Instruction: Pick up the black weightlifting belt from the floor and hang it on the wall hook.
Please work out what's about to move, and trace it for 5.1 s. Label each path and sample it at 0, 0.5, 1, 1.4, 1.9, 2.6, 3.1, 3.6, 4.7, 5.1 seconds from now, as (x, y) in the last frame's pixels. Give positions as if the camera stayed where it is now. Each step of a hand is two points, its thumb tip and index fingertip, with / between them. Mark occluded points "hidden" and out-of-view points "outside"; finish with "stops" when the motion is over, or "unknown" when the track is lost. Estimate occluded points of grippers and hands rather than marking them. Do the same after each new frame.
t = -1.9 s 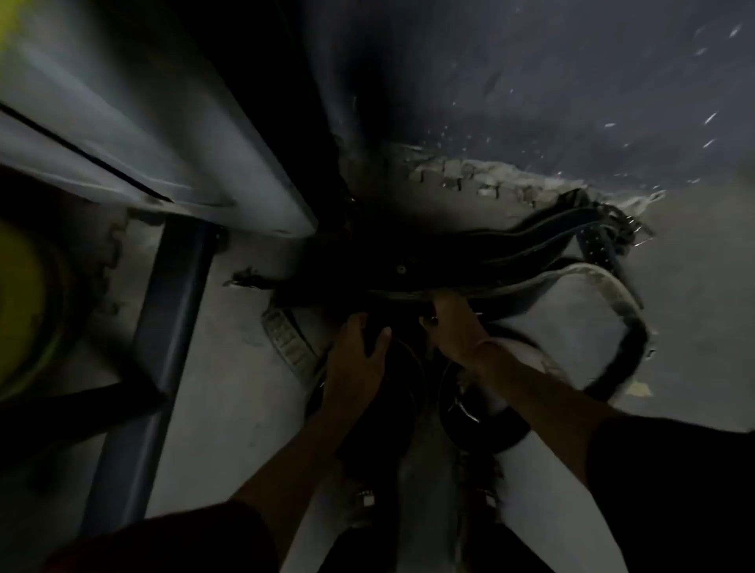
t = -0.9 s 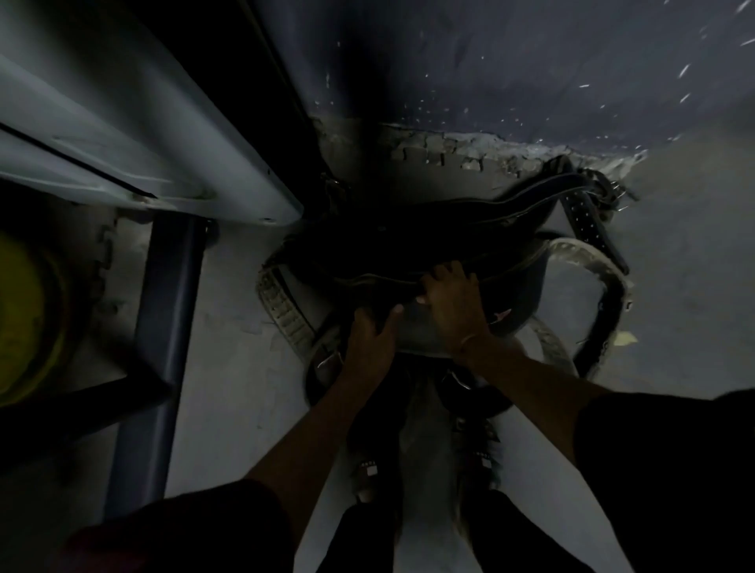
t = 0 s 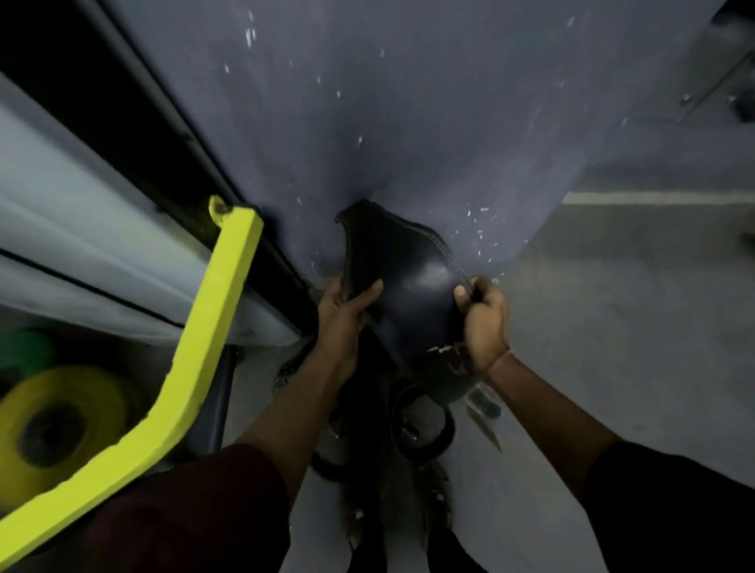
black weightlifting belt with red logo: (422, 319) (513, 59) hidden hidden hidden hidden hidden hidden hidden hidden
left hand: (382, 289)/(374, 271) outside unknown
right hand: (457, 293)/(451, 295) outside unknown

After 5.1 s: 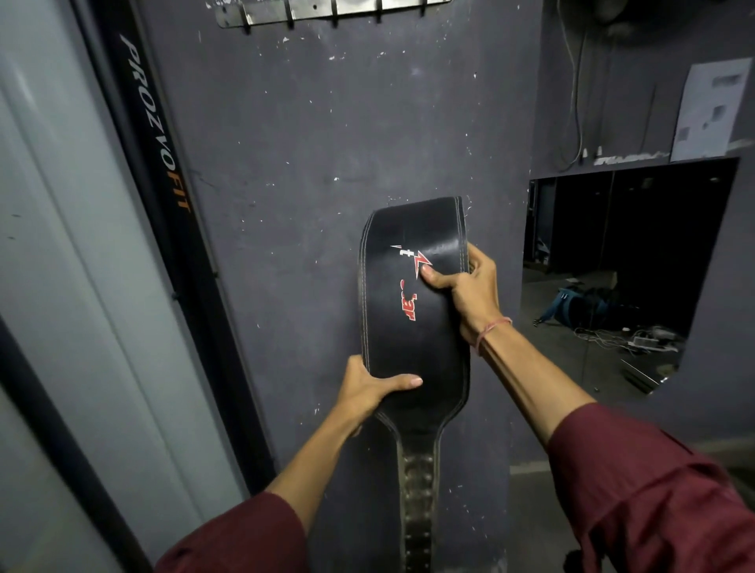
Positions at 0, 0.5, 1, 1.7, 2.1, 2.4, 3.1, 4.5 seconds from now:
black weightlifting belt with red logo: (413, 284) (422, 280) (417, 304) (402, 309) (402, 326) (406, 341) (420, 391) (424, 445)
left hand: (422, 383)/(394, 362) (414, 319)/(399, 327) (391, 253)/(380, 237) (381, 256)/(364, 238) (381, 269)/(366, 248) (378, 235)/(365, 251) (388, 256)/(391, 264) (409, 223)/(412, 222)
right hand: (420, 280)/(429, 252) (431, 275)/(441, 246) (429, 329)/(434, 278) (416, 334)/(418, 314) (405, 290)/(413, 265) (405, 294)/(415, 250) (417, 302)/(423, 282) (416, 309)/(409, 294)

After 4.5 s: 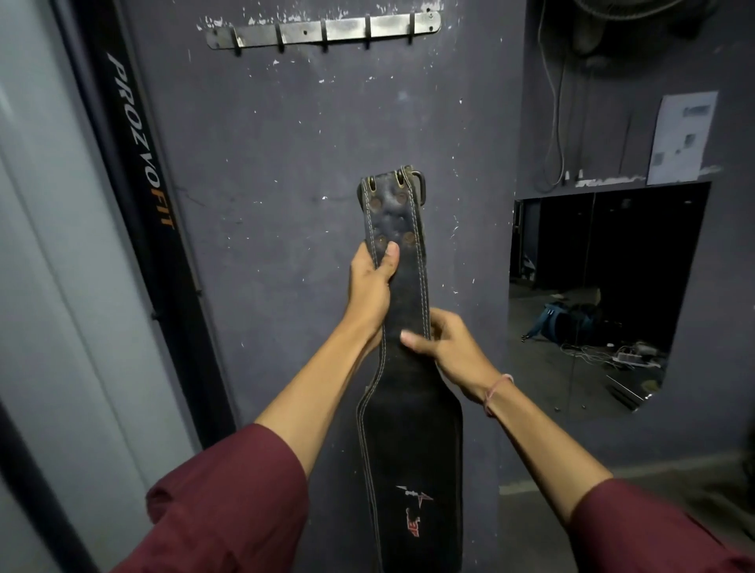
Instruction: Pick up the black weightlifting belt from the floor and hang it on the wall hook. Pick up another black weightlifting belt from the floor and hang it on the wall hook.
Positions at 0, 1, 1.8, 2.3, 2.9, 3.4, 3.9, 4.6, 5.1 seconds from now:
black weightlifting belt with red logo: (410, 473) (384, 487) (393, 324) (445, 183) (442, 162) (427, 264) stops
black USI Universal weightlifting belt: hidden hidden hidden hidden hidden hidden (409, 515) (409, 515) outside
left hand: (395, 246)/(398, 245) (335, 220)/(372, 242) (372, 174)/(391, 188) (379, 52)/(394, 75) (389, 28)/(391, 51) (385, 148)/(383, 153) (369, 317)/(371, 325) outside outside
right hand: (402, 332)/(395, 317) (391, 286)/(383, 286) (423, 168)/(410, 187) (431, 51)/(422, 76) (438, 36)/(433, 57) (420, 155)/(427, 149) (388, 327)/(391, 321) outside outside

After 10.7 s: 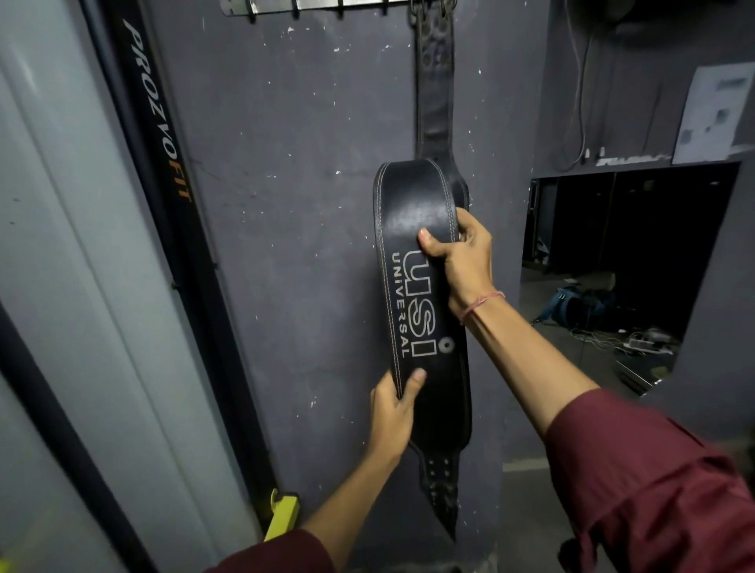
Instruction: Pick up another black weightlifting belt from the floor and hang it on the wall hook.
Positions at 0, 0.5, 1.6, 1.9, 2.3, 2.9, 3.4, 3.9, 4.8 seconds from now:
black USI Universal weightlifting belt: (422, 301) (417, 335) (419, 417) (398, 439) (390, 425) (417, 412) (396, 454) (363, 466) (401, 321)
left hand: (425, 367)/(420, 360) (378, 209)/(393, 216) (366, 201)/(378, 218) (396, 230)/(408, 227) (381, 216)/(393, 224) (407, 333)/(386, 317) (346, 223)/(389, 243) (376, 244)/(378, 235) (368, 154)/(379, 163)
right hand: (417, 241)/(426, 222) (414, 286)/(421, 265) (409, 316)/(414, 305) (414, 236)/(408, 243) (391, 335)/(419, 344) (414, 228)/(421, 246) (395, 289)/(392, 290) (405, 214)/(387, 231) (420, 156)/(409, 166)

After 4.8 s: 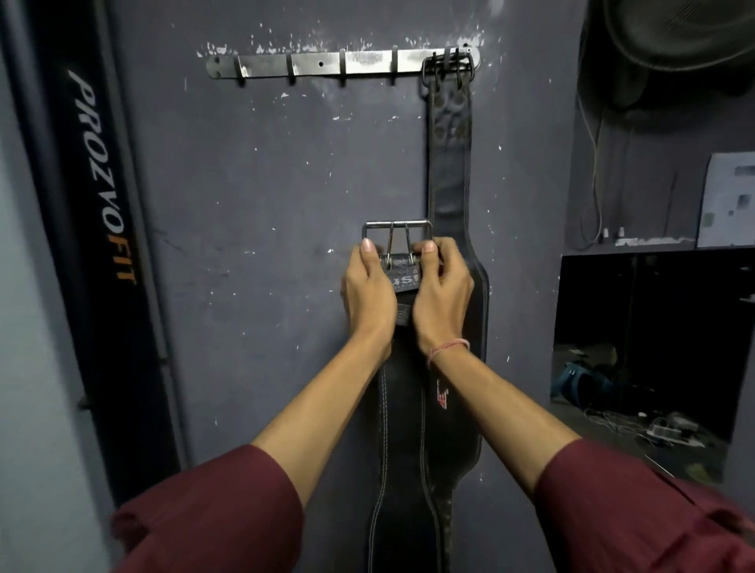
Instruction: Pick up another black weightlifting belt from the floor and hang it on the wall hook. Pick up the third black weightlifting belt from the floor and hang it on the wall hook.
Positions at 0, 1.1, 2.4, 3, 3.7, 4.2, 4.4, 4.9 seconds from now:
black USI Universal weightlifting belt: (403, 496) (384, 302) (392, 378) stops
left hand: (364, 241)/(379, 250) (358, 70)/(350, 79) (356, 369)/(355, 355) outside outside outside outside outside
right hand: (434, 246)/(418, 258) (426, 68)/(424, 66) (381, 367)/(403, 340) outside outside outside outside outside

